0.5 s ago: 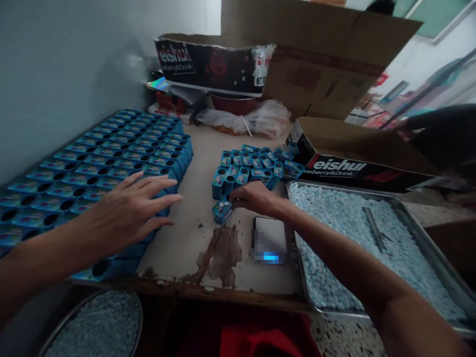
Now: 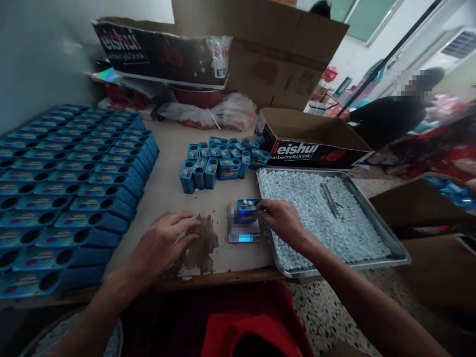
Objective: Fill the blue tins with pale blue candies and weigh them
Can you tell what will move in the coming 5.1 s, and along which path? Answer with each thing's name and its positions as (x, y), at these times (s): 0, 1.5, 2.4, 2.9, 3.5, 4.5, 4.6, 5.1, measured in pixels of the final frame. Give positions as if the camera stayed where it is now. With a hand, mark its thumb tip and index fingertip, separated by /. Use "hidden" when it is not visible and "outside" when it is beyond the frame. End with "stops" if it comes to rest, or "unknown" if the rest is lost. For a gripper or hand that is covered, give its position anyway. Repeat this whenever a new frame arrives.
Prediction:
blue candy tin: (248, 210) (252, 209) (306, 180) (291, 188) (251, 210) (251, 210) (251, 210) (258, 209)
left hand: (198, 234)/(199, 224) (236, 223)/(226, 204) (301, 174)/(305, 174) (286, 188)/(288, 180) (251, 219)/(240, 202) (210, 216)/(198, 198) (217, 216)/(206, 199) (253, 213)/(256, 203)
right hand: (256, 212)/(256, 212) (294, 211)/(289, 211) (304, 189)/(299, 187) (298, 191)/(297, 192) (296, 191)/(297, 194) (292, 201)/(289, 202) (289, 200)/(288, 200) (287, 204)/(287, 199)

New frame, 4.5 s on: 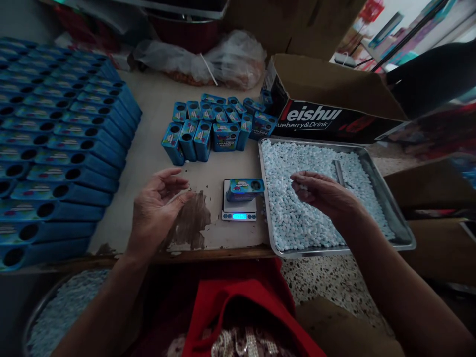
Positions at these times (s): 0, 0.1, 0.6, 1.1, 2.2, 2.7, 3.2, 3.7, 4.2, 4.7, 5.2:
blue candy tin: (246, 188) (246, 188) (255, 188) (275, 182) (135, 38) (110, 62) hidden hidden hidden hidden hidden
blue candy tin: (173, 143) (173, 143) (173, 143) (173, 143) (173, 143) (173, 143) (172, 142) (238, 194) (245, 191) stops
handful of pale blue candies: hidden hidden hidden hidden hidden hidden hidden hidden hidden (317, 183) (330, 181)
left hand: (194, 193)/(181, 171) (204, 194)/(191, 173) (248, 192)/(253, 180) (262, 182)/(275, 174) (136, 40)/(125, 7) (121, 51)/(112, 58) (176, 150)/(167, 130) (232, 199)/(241, 181) (225, 189)/(221, 170) (191, 167)/(189, 169) (251, 154)/(247, 149)
right hand: (296, 180)/(294, 180) (294, 179)/(291, 178) (290, 183)/(290, 176) (289, 182)/(287, 183) (298, 167)/(294, 165) unknown

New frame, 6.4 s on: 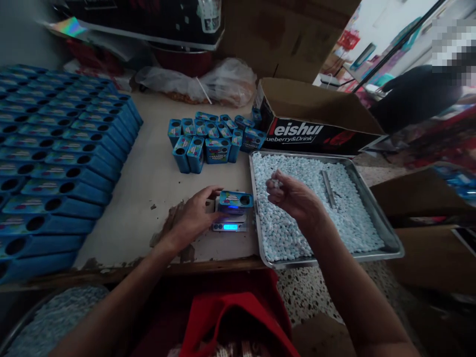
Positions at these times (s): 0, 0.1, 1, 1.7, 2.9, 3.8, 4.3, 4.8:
handful of pale blue candies: (275, 185) (267, 180) hidden hidden hidden hidden hidden hidden
handful of pale blue candies: hidden hidden hidden hidden (289, 188) (264, 187) (261, 183) (255, 185)
left hand: (228, 208)/(224, 190) (226, 208)/(221, 189) (200, 227)/(197, 224) (209, 246)/(213, 250) (245, 198)/(241, 198) (196, 189)/(191, 188) (193, 191)/(187, 191) (192, 191)/(187, 191)
right hand: (275, 173)/(276, 181) (268, 164)/(270, 173) (277, 182)/(276, 173) (280, 215)/(278, 211) (295, 170)/(286, 184) (273, 157)/(261, 174) (267, 154)/(257, 173) (260, 159)/(253, 178)

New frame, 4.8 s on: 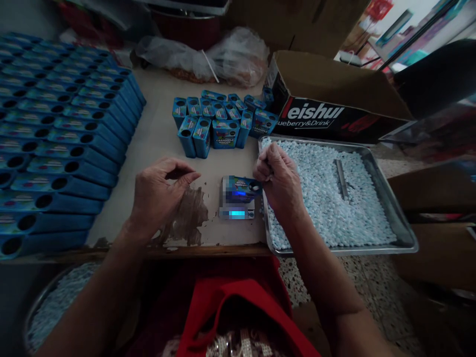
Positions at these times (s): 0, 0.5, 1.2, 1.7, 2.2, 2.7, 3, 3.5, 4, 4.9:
handful of pale blue candies: (268, 169) (298, 172) hidden hidden hidden hidden hidden hidden hidden hidden
left hand: (198, 175)/(193, 175) (194, 176)/(189, 176) (189, 186)/(186, 180) (187, 187)/(183, 178) (193, 190)/(190, 181) (224, 185)/(220, 178) (245, 186)/(246, 176) (241, 175)/(242, 170) (201, 176)/(200, 173) (205, 181)/(205, 175)
right hand: (276, 138)/(264, 161) (301, 150)/(305, 160) (251, 189)/(257, 189) (256, 173)/(265, 174) (287, 182)/(289, 175) (262, 177)/(263, 180) (261, 186)/(253, 184) (263, 186)/(255, 183) (258, 181)/(248, 186) (253, 181)/(251, 180)

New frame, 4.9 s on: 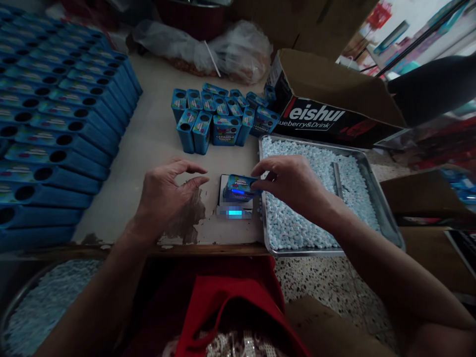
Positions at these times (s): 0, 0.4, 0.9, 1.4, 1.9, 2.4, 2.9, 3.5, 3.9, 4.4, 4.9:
blue candy tin: (243, 185) (246, 187) (246, 187) (246, 189) (171, 65) (126, 35) (118, 53) (134, 62) hidden hidden hidden
blue candy tin: (202, 133) (202, 133) (202, 133) (202, 133) (202, 133) (202, 133) (221, 155) (247, 184) (247, 184) (247, 184) (254, 176)
left hand: (205, 178)/(206, 172) (206, 176)/(207, 172) (231, 193)/(229, 169) (230, 196)/(235, 163) (176, 87)/(171, 53) (134, 40)/(129, 24) (132, 80)/(129, 56) (156, 210)/(173, 195) (180, 201)/(192, 187) (218, 194)/(220, 174) (246, 184)/(252, 172)
right hand: (255, 180)/(253, 179) (272, 208)/(271, 193) (304, 199)/(301, 198) (250, 237)/(249, 240) (246, 230)/(233, 231) (224, 132)/(211, 126) (229, 155)/(237, 159) (293, 202)/(291, 190) (306, 192)/(306, 190) (283, 187)/(280, 186) (285, 179)/(281, 174)

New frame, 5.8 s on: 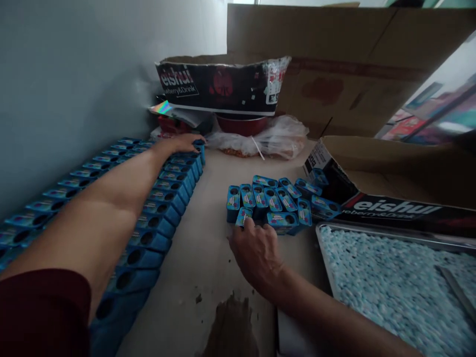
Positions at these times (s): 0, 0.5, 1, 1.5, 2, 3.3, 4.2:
blue candy tin: (199, 149) (201, 163) (223, 208) hidden hidden hidden hidden
blue candy tin: (242, 220) (309, 303) (334, 339) stops
left hand: (201, 148)/(205, 142) (213, 172)/(202, 158) outside/(215, 322) outside/(247, 343) outside/(283, 321) (243, 346)/(245, 306) (271, 343)/(270, 307)
right hand: (239, 239)/(238, 242) (339, 335)/(334, 333) outside outside outside outside outside

